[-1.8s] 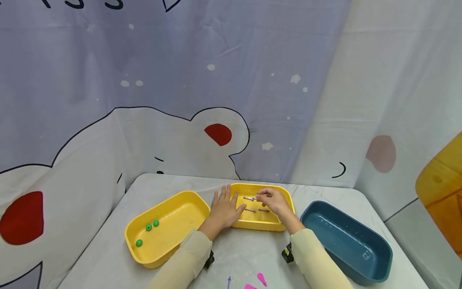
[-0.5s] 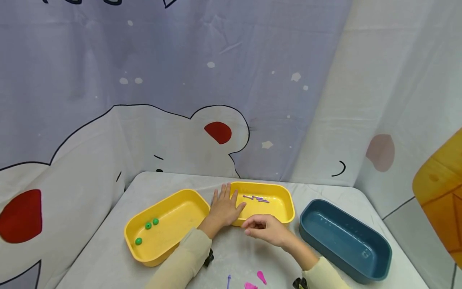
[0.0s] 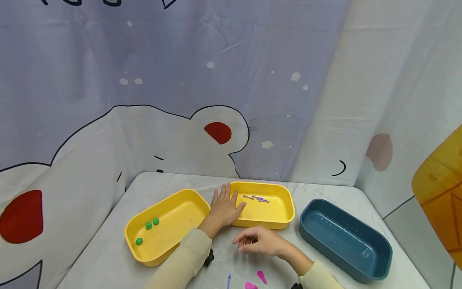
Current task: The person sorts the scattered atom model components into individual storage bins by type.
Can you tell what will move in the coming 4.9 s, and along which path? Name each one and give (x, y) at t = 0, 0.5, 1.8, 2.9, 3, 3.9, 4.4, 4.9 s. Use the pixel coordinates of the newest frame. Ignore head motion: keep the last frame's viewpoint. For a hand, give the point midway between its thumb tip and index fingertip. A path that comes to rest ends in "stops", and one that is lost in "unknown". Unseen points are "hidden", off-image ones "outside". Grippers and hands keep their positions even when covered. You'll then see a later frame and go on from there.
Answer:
purple bond stick: (229, 281) (229, 281) (230, 280) (231, 267) (231, 266) (242, 240) (250, 223) (257, 207)
right hand: (234, 245) (231, 261) (228, 276) (233, 263) (234, 261) (243, 237) (251, 221) (258, 206)

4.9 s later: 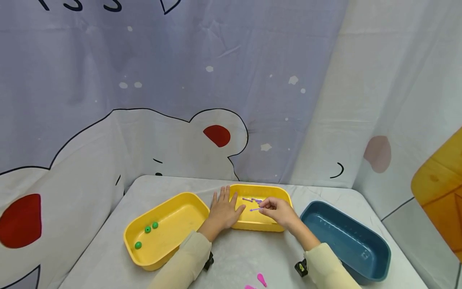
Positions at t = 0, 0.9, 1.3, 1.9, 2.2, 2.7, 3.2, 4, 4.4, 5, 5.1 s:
right hand: (257, 208) (259, 199) (260, 196) (275, 198) (290, 202) (313, 210) (332, 219) (353, 230) (352, 232) unknown

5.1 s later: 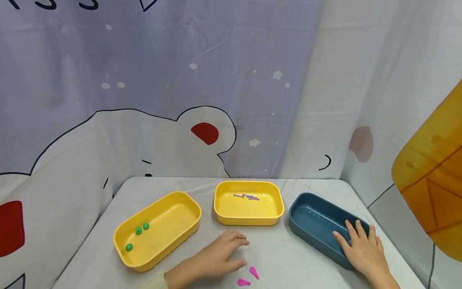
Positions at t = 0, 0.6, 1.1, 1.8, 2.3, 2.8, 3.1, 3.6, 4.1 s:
pink teardrop-shaped piece: (244, 283) (244, 283) (244, 283) (244, 283) (244, 284) (249, 271) (252, 262) (260, 248) (271, 237)
left hand: (245, 250) (239, 276) (238, 281) (239, 281) (238, 283) (241, 270) (245, 261) (254, 247) (265, 237)

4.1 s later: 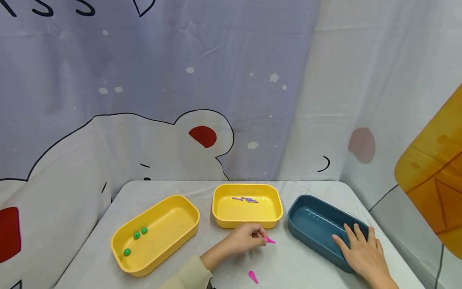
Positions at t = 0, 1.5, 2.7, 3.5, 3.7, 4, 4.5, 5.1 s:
pink teardrop-shaped piece: (270, 240) (309, 210) (310, 222) stops
left hand: (264, 240) (301, 209) (289, 209) (281, 240) (276, 243) (267, 249) (253, 261) (248, 272)

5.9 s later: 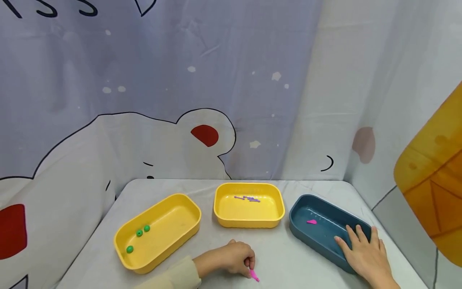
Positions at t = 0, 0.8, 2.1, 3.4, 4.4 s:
pink teardrop-shaped piece: (254, 275) (254, 278) (268, 257) (304, 227) hidden
left hand: (247, 270) (249, 271) (259, 255) (295, 224) unknown

